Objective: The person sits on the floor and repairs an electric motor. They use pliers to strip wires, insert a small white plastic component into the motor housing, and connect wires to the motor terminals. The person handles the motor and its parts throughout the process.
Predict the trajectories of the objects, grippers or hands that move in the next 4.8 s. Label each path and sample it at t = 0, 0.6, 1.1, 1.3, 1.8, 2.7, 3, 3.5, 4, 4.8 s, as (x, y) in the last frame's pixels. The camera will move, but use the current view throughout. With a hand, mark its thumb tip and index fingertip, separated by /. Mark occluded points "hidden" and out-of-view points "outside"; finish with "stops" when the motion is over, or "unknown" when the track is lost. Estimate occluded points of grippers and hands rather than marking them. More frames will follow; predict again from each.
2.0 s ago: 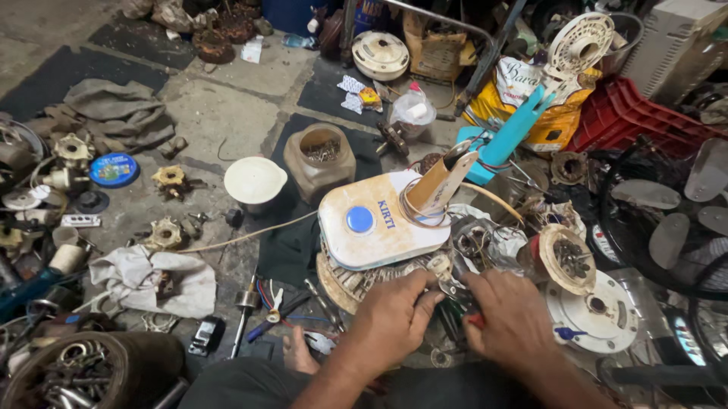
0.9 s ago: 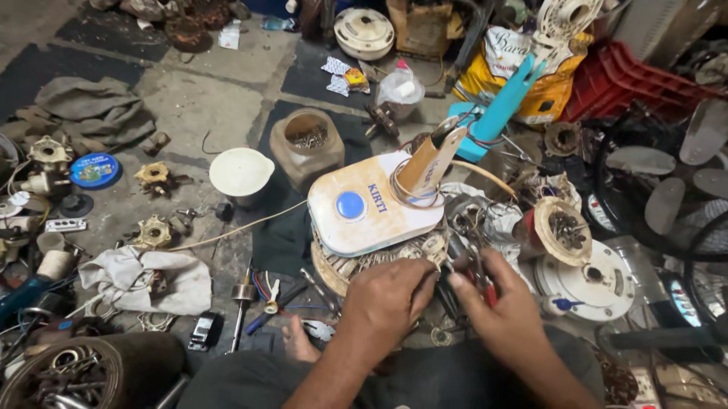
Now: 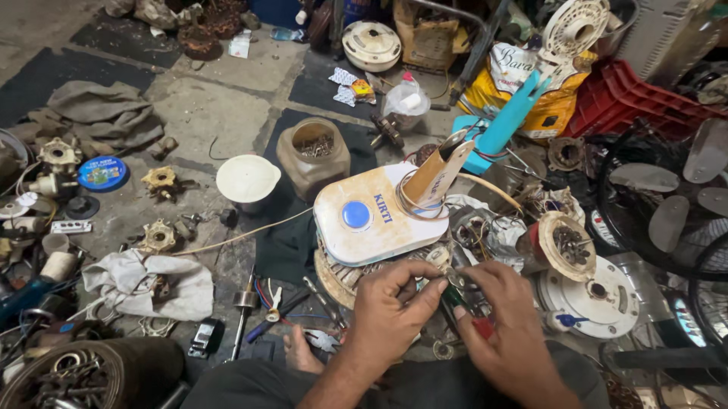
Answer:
red-handled wire stripper: (475, 311) (482, 313) (485, 312) (485, 324) (481, 322) (525, 369) (538, 383) outside outside hidden
left hand: (442, 286)/(436, 278) (440, 292)/(438, 281) (440, 311)/(444, 302) (442, 314)/(447, 306) (446, 320)/(447, 315) (434, 305)/(430, 294) (410, 299)/(406, 290) (428, 309)/(425, 302) (453, 320)/(445, 318) (300, 235)/(301, 234)
right hand: (463, 313)/(468, 271) (465, 318)/(461, 271) (471, 329)/(457, 281) (467, 337)/(453, 296) (475, 333)/(459, 298) (483, 353)/(462, 289) outside/(535, 373) outside/(562, 403) outside/(577, 406) (325, 351)/(331, 343)

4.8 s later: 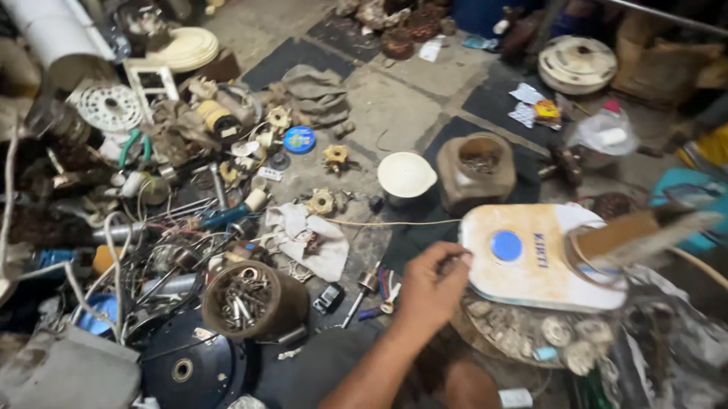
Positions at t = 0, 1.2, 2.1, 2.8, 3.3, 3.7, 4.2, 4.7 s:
red-handled combination pliers: hidden (532, 340) (527, 335) (583, 369) (584, 367) (586, 371) (597, 383) (581, 399)
left hand: (469, 263)/(469, 261) (481, 282)/(482, 274) (482, 302)/(486, 286) (502, 307)/(495, 297) (516, 326)/(507, 314) (518, 330)/(507, 318) (523, 332)/(510, 319) (514, 332)/(510, 315)
right hand: (437, 374)/(445, 368) (530, 408)/(524, 350) (519, 402)/(525, 354) outside/(586, 372) outside/(604, 376) outside/(599, 384) (610, 398)/(599, 387) outside

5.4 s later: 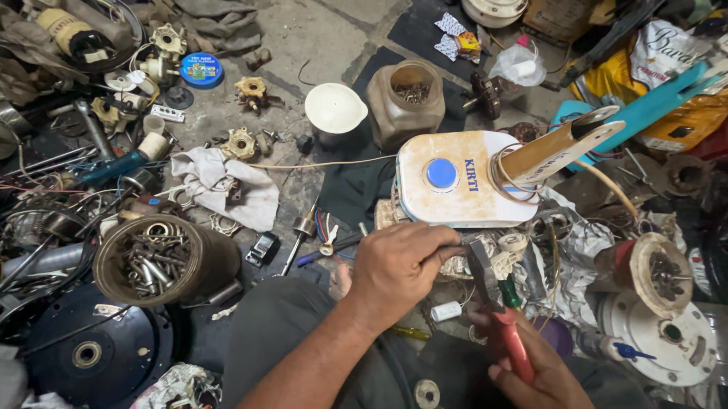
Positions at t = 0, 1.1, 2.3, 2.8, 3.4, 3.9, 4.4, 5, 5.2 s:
red-handled combination pliers: (496, 307) (476, 365) (413, 357) stops
small white plastic gear housing: (504, 261) (504, 261) (513, 244) (520, 243) (503, 241) (520, 240) (491, 243) (466, 233) (466, 234)
left hand: (457, 254)/(450, 241) (466, 259)/(457, 249) (519, 268)/(504, 241) (514, 258)/(505, 246) (497, 264)/(499, 262) (527, 261)/(510, 244) (479, 244)/(478, 226) (455, 243)/(456, 225) (454, 246)/(455, 228)
right hand: (497, 374)/(498, 310) (487, 370)/(482, 342) (572, 343)/(558, 338) (555, 269)/(547, 263) (519, 251)/(514, 241) (592, 270)/(585, 261) (558, 265)/(553, 253) (526, 253)/(520, 238) (525, 253)/(514, 236)

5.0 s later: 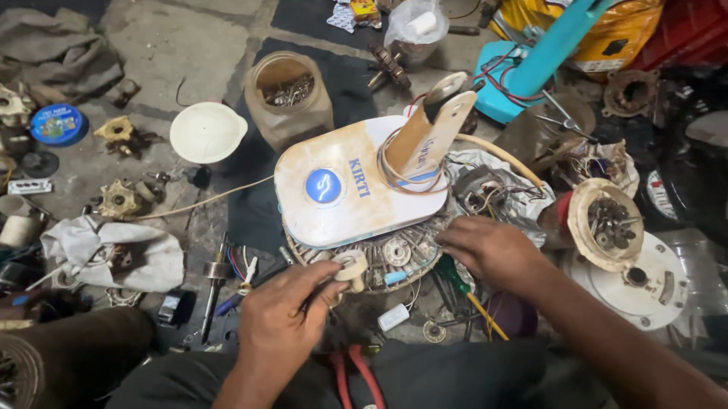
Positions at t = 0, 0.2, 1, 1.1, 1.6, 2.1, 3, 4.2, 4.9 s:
small white plastic gear housing: (349, 269) (351, 269) (350, 270) (350, 269) (393, 296) (386, 311) (393, 305) (386, 303) (376, 305)
left hand: (338, 284)/(332, 265) (339, 287)/(334, 268) (339, 287)/(335, 267) (342, 288)/(337, 271) (373, 337)/(387, 314) (388, 333)/(370, 286) (386, 334)/(368, 293) (387, 328)/(365, 285) (383, 333)/(352, 308)
right hand: (450, 255)/(441, 239) (450, 255)/(436, 238) (448, 244)/(443, 233) (450, 244)/(448, 231) (424, 290)/(411, 284) (440, 304)/(433, 283) (416, 306)/(416, 287) (407, 305)/(413, 287) (404, 308)/(410, 281)

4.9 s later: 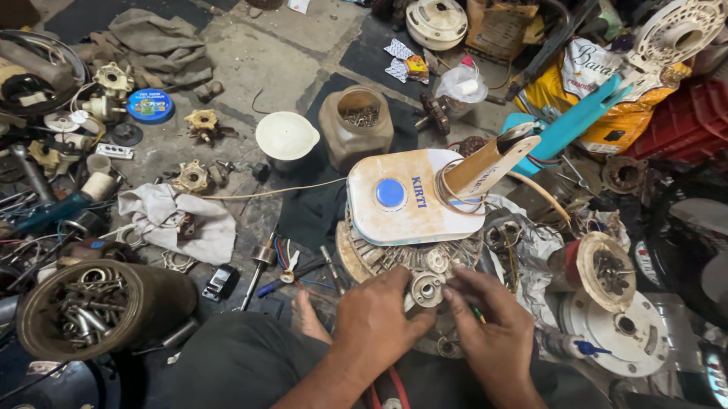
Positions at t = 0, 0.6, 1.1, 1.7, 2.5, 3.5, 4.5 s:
small white plastic gear housing: (427, 290) (431, 296) (431, 301) (429, 294) (377, 266) (418, 328) (408, 362)
left hand: (431, 314)/(404, 291) (435, 316)/(410, 293) (438, 319)/(416, 297) (441, 312)/(419, 295) (396, 280)/(369, 271) (442, 344)/(429, 328) (418, 358)/(415, 342)
right hand: (449, 296)/(458, 273) (448, 302)/(445, 275) (450, 297)/(440, 286) (456, 291)/(439, 281) (410, 321)/(390, 307) (422, 325)/(383, 317) (464, 294)/(396, 282)

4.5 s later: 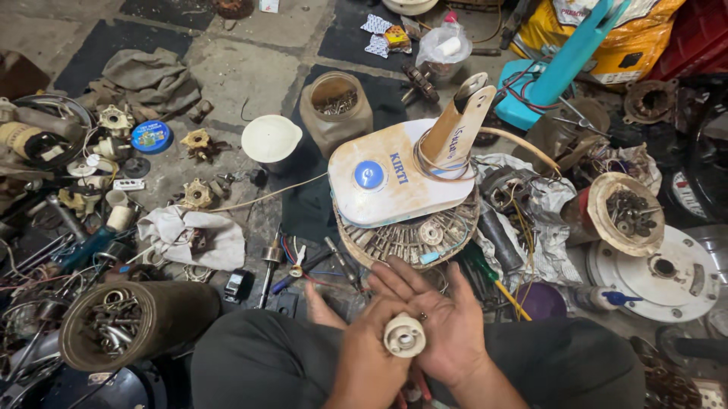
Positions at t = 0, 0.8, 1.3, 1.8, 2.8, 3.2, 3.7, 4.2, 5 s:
small white plastic gear housing: (404, 337) (385, 311) (393, 294) (393, 295) (396, 297) (391, 293) (395, 295) (399, 298) (400, 301)
left hand: (413, 332)/(409, 317) (399, 303)/(387, 297) (393, 310)/(387, 279) (393, 312)/(384, 279) (388, 315)/(388, 284) (388, 312)/(387, 284) (393, 310)/(389, 284) (393, 316)/(393, 286) (396, 317)/(394, 290)
right hand: (455, 264)/(386, 261) (409, 301)/(407, 309) (416, 307)/(415, 297) (402, 317)/(405, 305) (400, 305)/(402, 297) (444, 289)/(432, 286) (467, 287)/(454, 301) (412, 295)/(408, 282) (412, 291)/(402, 284)

